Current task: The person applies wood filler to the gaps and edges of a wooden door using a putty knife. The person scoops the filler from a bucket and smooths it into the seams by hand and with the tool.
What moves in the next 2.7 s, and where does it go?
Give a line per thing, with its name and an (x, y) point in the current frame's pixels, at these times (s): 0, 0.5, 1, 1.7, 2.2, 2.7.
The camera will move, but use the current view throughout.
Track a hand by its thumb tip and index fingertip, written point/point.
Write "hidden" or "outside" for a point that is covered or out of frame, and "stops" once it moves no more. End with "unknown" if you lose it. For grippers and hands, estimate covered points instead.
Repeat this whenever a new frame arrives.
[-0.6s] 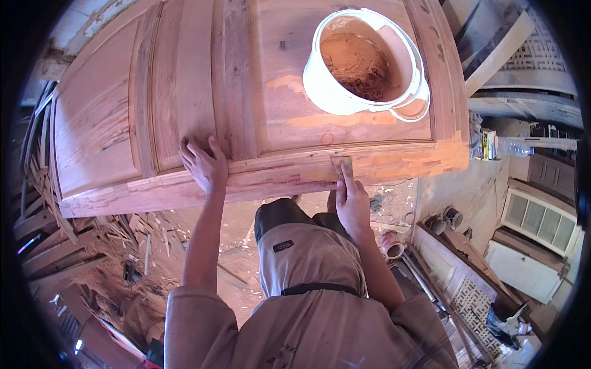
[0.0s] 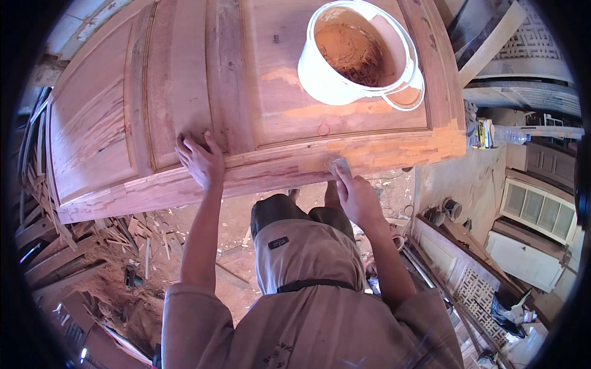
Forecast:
small metal putty knife: (340, 167) (364, 151) (333, 151) (330, 149) (340, 151) (330, 157)
right hand: (341, 181)/(340, 163) (367, 163)/(358, 149) (332, 168)/(337, 146) (338, 164)/(327, 151) (342, 169)/(341, 150) (337, 174)/(330, 156)

